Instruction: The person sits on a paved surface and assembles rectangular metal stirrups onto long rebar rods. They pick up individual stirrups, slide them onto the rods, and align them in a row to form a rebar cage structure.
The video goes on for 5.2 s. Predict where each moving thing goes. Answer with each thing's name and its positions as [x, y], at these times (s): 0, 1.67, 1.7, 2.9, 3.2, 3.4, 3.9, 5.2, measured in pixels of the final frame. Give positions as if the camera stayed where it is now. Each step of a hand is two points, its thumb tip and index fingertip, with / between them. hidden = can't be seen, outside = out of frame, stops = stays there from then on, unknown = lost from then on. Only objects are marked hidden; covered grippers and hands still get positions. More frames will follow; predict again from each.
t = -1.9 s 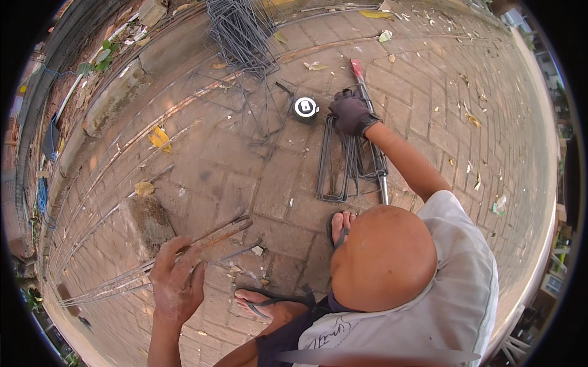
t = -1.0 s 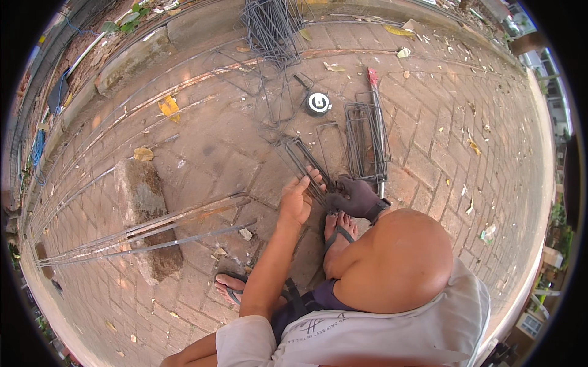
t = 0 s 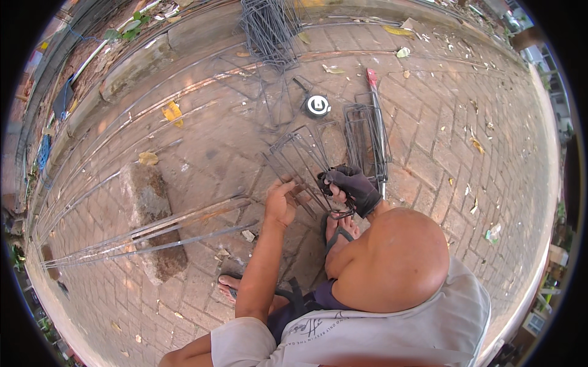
bundle of rectangular steel stirrups: [305, 170] [287, 182] [286, 183] [282, 186] [284, 183] [287, 184] [296, 180] [309, 179]
rectangular steel stirrup: hidden hidden hidden hidden hidden hidden [368, 130] [317, 141]
left hand: [292, 183]/[294, 173] [289, 180]/[285, 175] [287, 179]/[283, 174] [281, 179]/[282, 174] [287, 178]/[285, 171] [289, 181]/[285, 171] [299, 182]/[295, 169] [310, 161]/[306, 160]
right hand: [330, 174]/[327, 181] [321, 168]/[321, 172] [323, 168]/[323, 171] [310, 185]/[316, 180] [301, 191]/[304, 184] [345, 155]/[354, 150] [385, 144]/[384, 149] [354, 165]/[350, 170]

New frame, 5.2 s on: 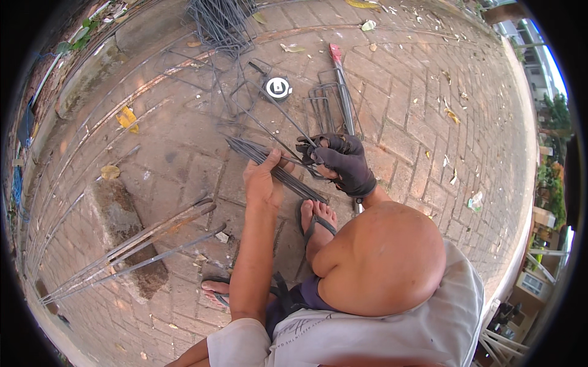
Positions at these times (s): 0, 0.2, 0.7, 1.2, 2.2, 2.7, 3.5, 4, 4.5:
bundle of rectangular steel stirrups: [276, 170] [265, 166] [243, 163] [240, 166] [208, 173] [219, 172] [228, 169] [247, 165] [254, 176]
rectangular steel stirrup: [278, 128] [310, 110] [305, 155] [295, 170] [266, 157] [264, 152] [284, 144] [320, 109] hidden
left hand: [274, 149]/[270, 149] [259, 144]/[254, 144] [238, 143]/[240, 143] [238, 148]/[244, 153] [212, 158]/[211, 162] [227, 155]/[228, 158] [236, 153]/[237, 157] [254, 155]/[256, 160] [266, 171]/[266, 178]
right hand: [323, 151]/[319, 156] [360, 149]/[349, 155] [349, 157]/[344, 158] [334, 181]/[332, 177] [308, 169]/[307, 179] [295, 159]/[293, 173] [304, 142]/[301, 149] [347, 122]/[341, 129] [308, 143]/[294, 127]

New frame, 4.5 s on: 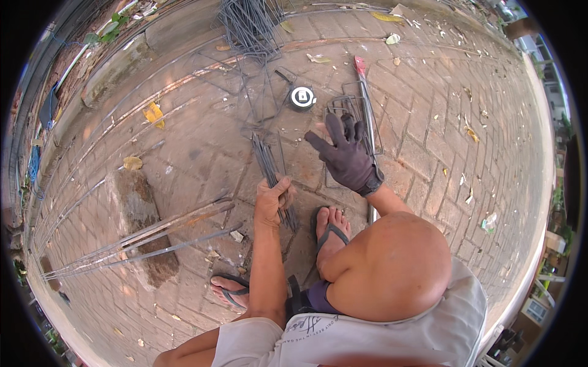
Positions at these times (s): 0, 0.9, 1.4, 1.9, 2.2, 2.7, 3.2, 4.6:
rectangular steel stirrup: hidden hidden hidden [334, 128] [308, 151] [324, 164] [307, 178] hidden
left hand: [286, 176]/[286, 183] [271, 166]/[274, 156] [276, 173]/[275, 160] [267, 174]/[267, 169] [268, 172]/[268, 168] [267, 173]/[266, 170] [268, 174]/[269, 171] [279, 177]/[276, 162]
right hand: [328, 152]/[316, 136] [290, 201]/[296, 197] [364, 143]/[368, 144] [347, 151]/[349, 153] [324, 174]/[324, 179] [329, 167]/[324, 161] [307, 166]/[294, 163] [321, 164]/[332, 163]

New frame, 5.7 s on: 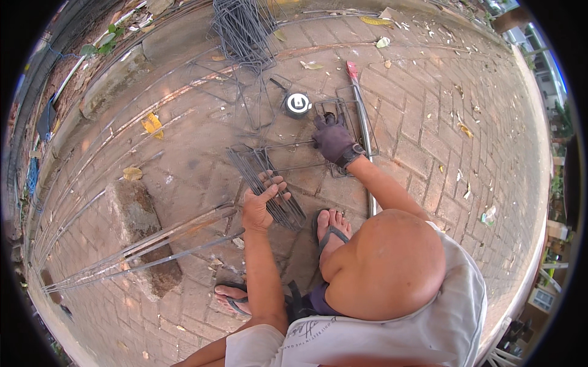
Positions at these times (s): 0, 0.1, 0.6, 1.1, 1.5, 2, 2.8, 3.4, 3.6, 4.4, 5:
rectangular steel stirrup: [299, 156] [305, 159] [286, 187] hidden hidden hidden hidden hidden hidden hidden hidden
rectangular steel stirrup: hidden hidden [331, 140] [331, 140] [330, 143] [323, 161] [307, 184] hidden hidden hidden hidden
rectangular steel stirrup: hidden hidden hidden hidden hidden hidden hidden [336, 138] [336, 138] [331, 129] [330, 152]
right hand: [317, 144]/[317, 136] [322, 150]/[324, 144] [297, 197]/[303, 193] [348, 146]/[352, 146] [330, 155]/[334, 158] [328, 158]/[324, 153] [298, 157]/[297, 167] [285, 161]/[290, 161] [341, 140]/[348, 137] [335, 142]/[338, 142] [327, 162]/[344, 151]

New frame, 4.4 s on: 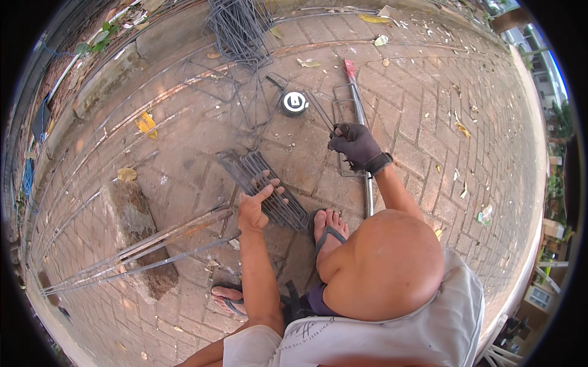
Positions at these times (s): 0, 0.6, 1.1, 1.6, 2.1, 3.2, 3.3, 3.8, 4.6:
rectangular steel stirrup: [328, 128] [327, 152] [326, 148] [311, 164] [296, 165] hidden hidden hidden hidden
rectangular steel stirrup: hidden hidden hidden [349, 136] [349, 136] [331, 129] [328, 128] [331, 144] [301, 131]
right hand: [332, 142]/[336, 141] [324, 162]/[341, 150] [323, 171]/[330, 163] [329, 172]/[335, 163] [304, 190]/[309, 185] [338, 144]/[339, 148] [340, 144]/[341, 147] [330, 155]/[328, 149] [300, 140]/[302, 141]

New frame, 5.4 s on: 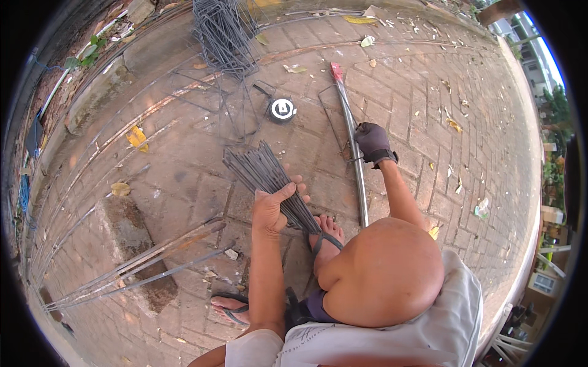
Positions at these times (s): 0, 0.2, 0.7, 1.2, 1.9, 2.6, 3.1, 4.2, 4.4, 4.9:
bundle of rectangular steel stirrups: [271, 186] [280, 169] [238, 160] [243, 147] [249, 162] [240, 216] [251, 224] [251, 216] [242, 222] [242, 215]
rectangular steel stirrup: [343, 123] [341, 100] [332, 110] [260, 126] hidden hidden hidden hidden hidden hidden
left hand: [292, 185]/[285, 167] [298, 170]/[290, 150] [259, 155]/[247, 140] [262, 150]/[253, 139] [281, 161]/[271, 154] [259, 210]/[255, 207] [278, 237]/[271, 230] [267, 209]/[265, 207] [260, 215]/[256, 214] [257, 211]/[251, 209]
right hand: [355, 134]/[358, 134] [360, 120]/[359, 117] [323, 85]/[315, 77] [260, 135]/[246, 125] [297, 123]/[297, 107] [264, 198]/[264, 206] [252, 135]/[254, 137] [273, 241]/[257, 221] [270, 209]/[264, 206] [253, 201]/[244, 192]

